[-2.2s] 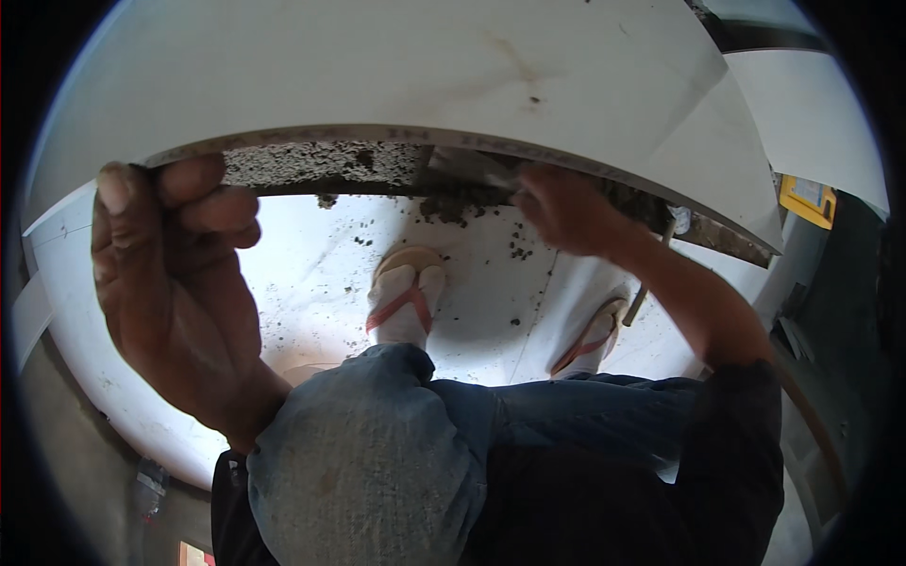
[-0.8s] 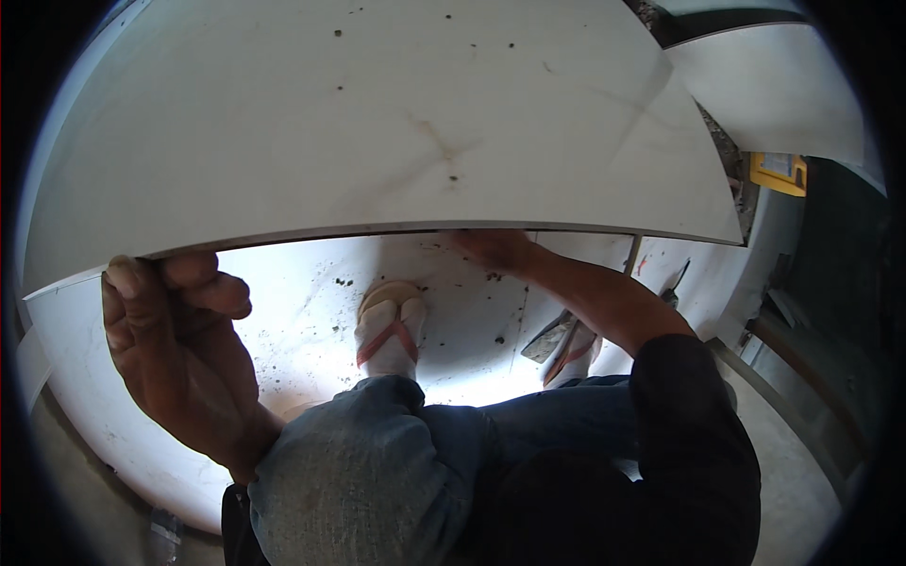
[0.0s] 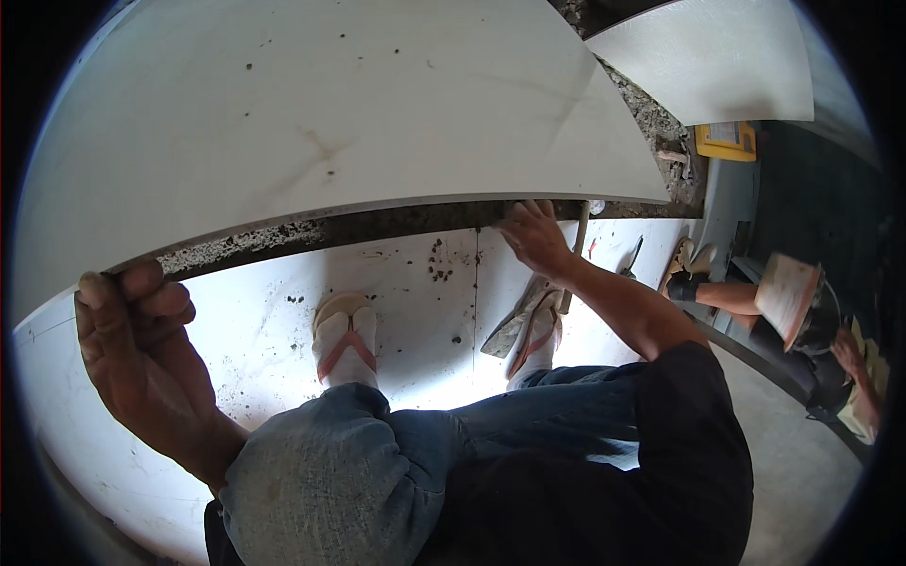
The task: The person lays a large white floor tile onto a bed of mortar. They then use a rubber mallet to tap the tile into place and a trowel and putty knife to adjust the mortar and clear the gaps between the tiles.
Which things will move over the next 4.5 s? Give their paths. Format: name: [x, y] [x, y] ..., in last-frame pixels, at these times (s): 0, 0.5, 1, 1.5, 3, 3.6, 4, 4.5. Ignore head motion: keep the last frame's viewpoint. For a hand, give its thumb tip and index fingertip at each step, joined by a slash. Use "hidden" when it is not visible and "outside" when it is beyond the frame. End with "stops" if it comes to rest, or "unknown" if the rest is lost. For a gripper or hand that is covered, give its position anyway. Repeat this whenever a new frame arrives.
large white floor tile: [340, 99] [337, 117] [343, 130] [341, 126] [307, 97] [209, 39] [251, 99] [291, 107]
flat-bladed metal trowel: [515, 320] [502, 314] [412, 224] [467, 224] [499, 217] hidden hidden hidden
left hand: [83, 288]/[118, 258] [79, 297]/[103, 277] [82, 306]/[100, 281] [79, 313]/[96, 290] [87, 287]/[122, 259] [121, 235]/[156, 224] [208, 264]/[232, 247] [261, 247]/[281, 250]
right hand: [505, 239]/[498, 230] [530, 311]/[526, 299] [437, 220]/[429, 195] [532, 203]/[523, 177] [483, 205]/[474, 206] [407, 253]/[424, 256] [480, 303]/[481, 273] [491, 196]/[467, 206]

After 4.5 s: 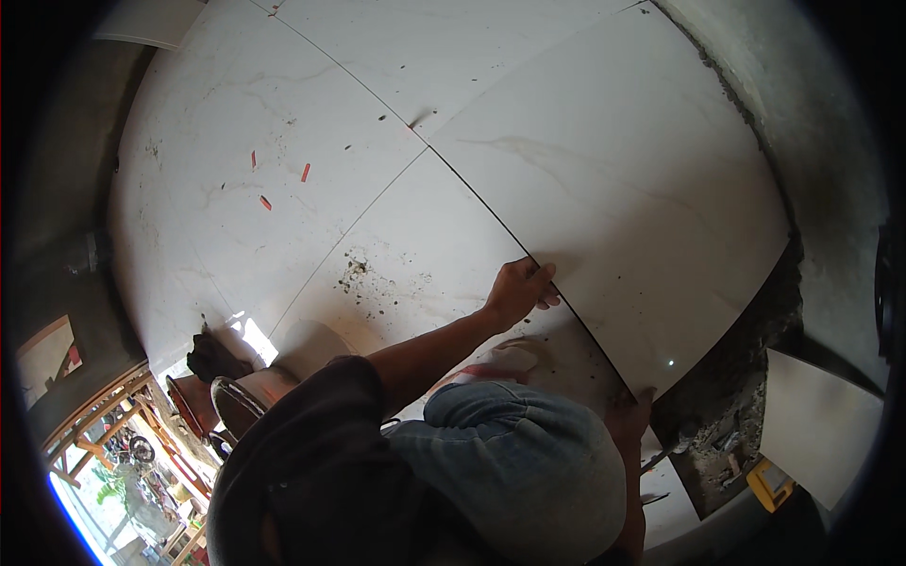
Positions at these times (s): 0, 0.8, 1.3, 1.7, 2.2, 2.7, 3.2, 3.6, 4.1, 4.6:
rubber mallet with wooden handle: [660, 456] [660, 456] [660, 456] [660, 456] [660, 456] [660, 456] [672, 456] [714, 368] [709, 374] [708, 320]
left hand: [552, 266]/[551, 281] [525, 189]/[511, 170] [510, 116]/[486, 81] [701, 142]/[702, 109] [738, 133]/[723, 92] [727, 136]/[725, 117] [727, 116]/[728, 94] [730, 103]/[726, 81] [702, 152]/[718, 133] [536, 274]/[545, 228]
right hand: [653, 390]/[635, 380] [671, 410]/[671, 418] [642, 350]/[665, 370] [628, 355]/[660, 370] unknown

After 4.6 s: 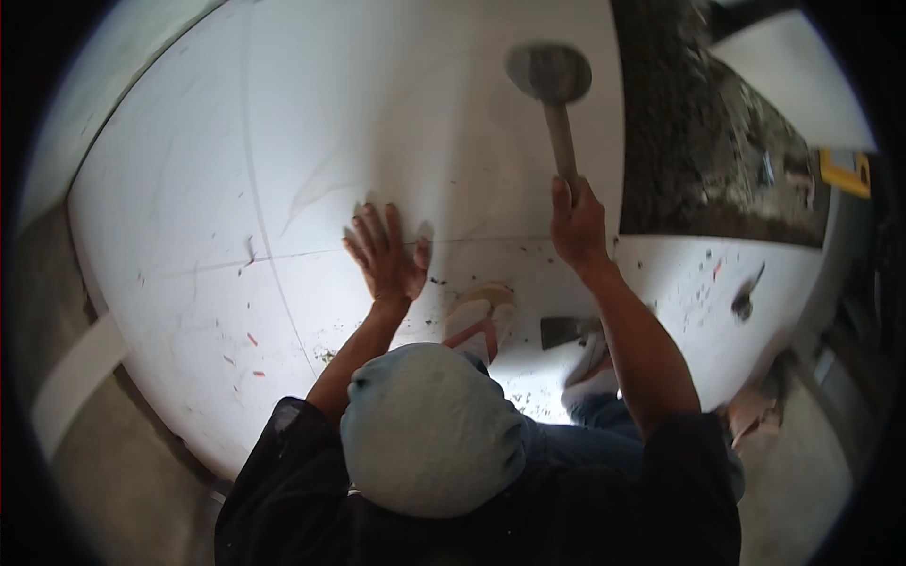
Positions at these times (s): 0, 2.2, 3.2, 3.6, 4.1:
rubber mallet with wooden handle: [559, 127] [608, 164] [572, 130] [592, 134] [619, 147]
left hand: [424, 238]/[390, 204] [511, 191]/[491, 137] outside/[255, 17] outside outside
right hand: [554, 180]/[563, 194] [583, 204]/[588, 217] [566, 171]/[560, 193] [583, 175]/[564, 203] [608, 192]/[591, 218]

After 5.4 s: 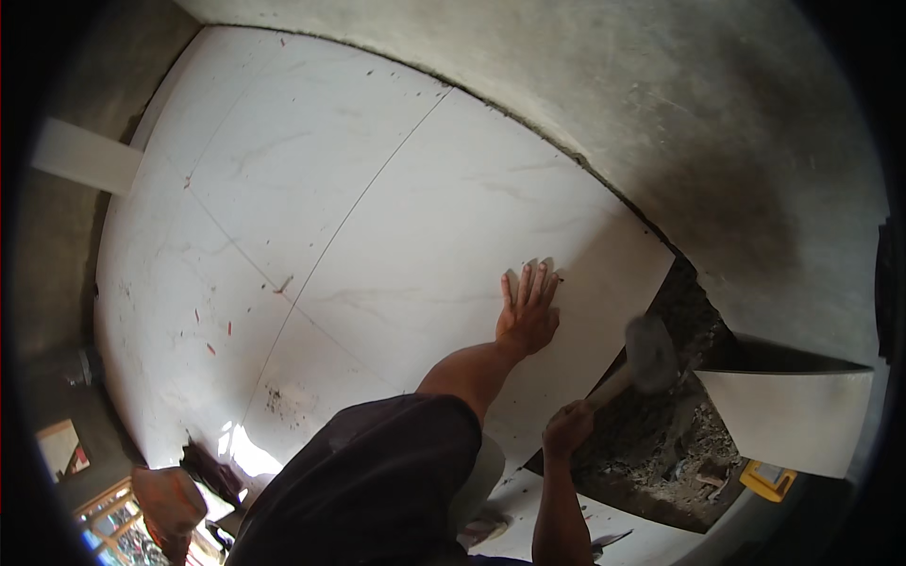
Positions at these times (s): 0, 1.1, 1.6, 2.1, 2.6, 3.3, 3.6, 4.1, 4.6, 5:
rubber mallet with wooden handle: [617, 382] [621, 348] [624, 345] [592, 336] [585, 344] [571, 316] [590, 304] [614, 356] [600, 351] [536, 369]
right hand: [563, 400]/[559, 406] [578, 372]/[565, 387] [568, 364]/[554, 382] [562, 365]/[547, 384] [559, 374]/[541, 394] [562, 348]/[547, 366] [570, 340]/[548, 367] [555, 380]/[537, 401] [571, 385]/[536, 404] [525, 402]/[512, 425]

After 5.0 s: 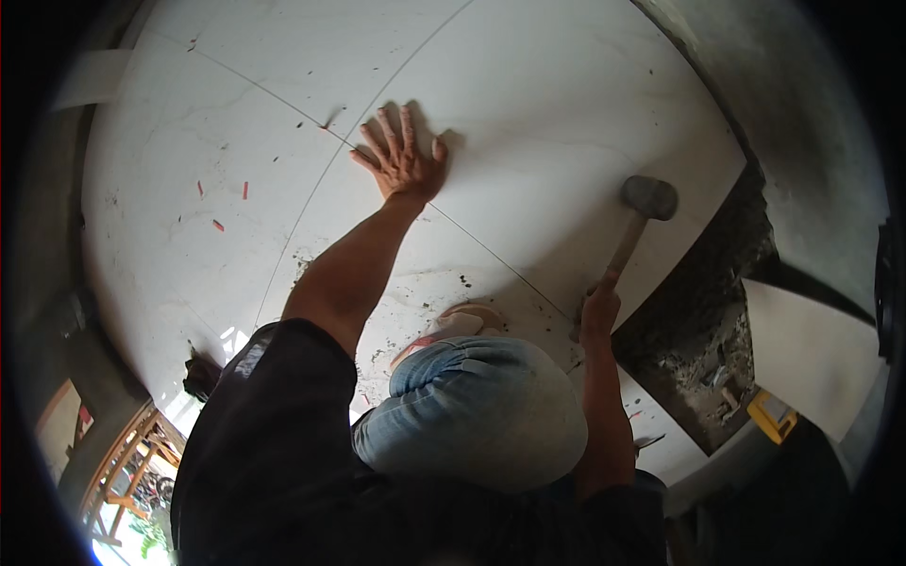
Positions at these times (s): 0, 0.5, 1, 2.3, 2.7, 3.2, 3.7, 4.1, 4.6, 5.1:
rubber mallet with wooden handle: [628, 238] [659, 269] [661, 269] [592, 265] [636, 254] [646, 211] [658, 197] [622, 176] [645, 192] [661, 196]
left hand: [439, 141]/[403, 106] [424, 134]/[389, 104] [533, 248]/[548, 206] [541, 248]/[547, 198] [569, 177]/[561, 126] unknown
right hand: [617, 272]/[595, 299] [625, 297]/[600, 317] [625, 302]/[604, 314] [573, 303]/[571, 312] [603, 288]/[596, 304] [617, 265]/[612, 278] [611, 252]/[609, 268] [602, 247]/[600, 259] [598, 247]/[596, 265] [619, 269]/[617, 283]

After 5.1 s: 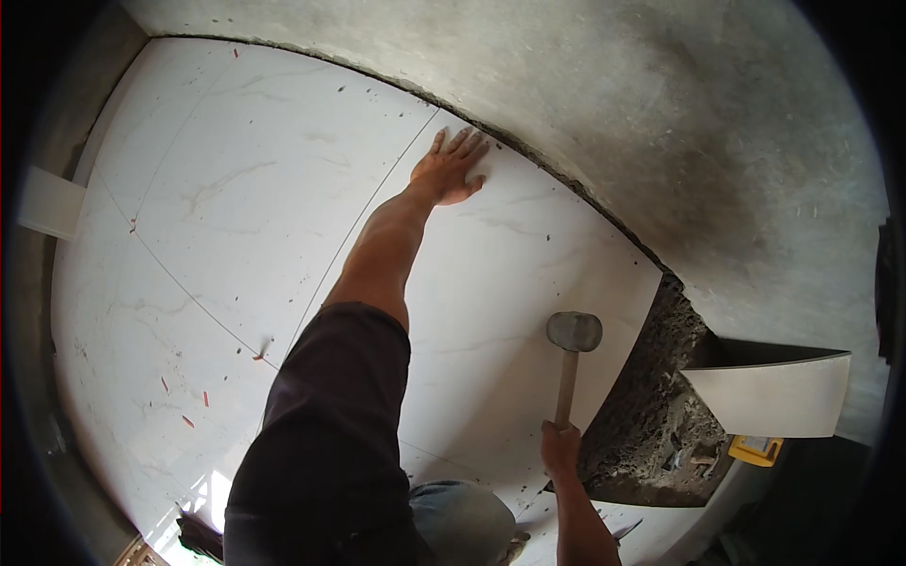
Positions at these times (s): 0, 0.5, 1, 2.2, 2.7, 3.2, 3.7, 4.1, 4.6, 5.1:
flat-bladed metal trowel: hidden hidden hidden [477, 437] [435, 133] [377, 180] [393, 167] [404, 153] [438, 119] hidden
left hand: [479, 177]/[484, 143] [444, 335]/[440, 291] [432, 494]/[442, 474] [340, 371]/[313, 331] [338, 380]/[316, 340] stops
right hand: [547, 425]/[548, 436] [541, 408]/[540, 419] [487, 526]/[512, 523] [515, 455]/[528, 449] [421, 154]/[425, 163] [364, 192]/[390, 180] [379, 176]/[402, 164] [387, 162]/[414, 155] [405, 133]/[416, 136] [415, 98]/[426, 97]

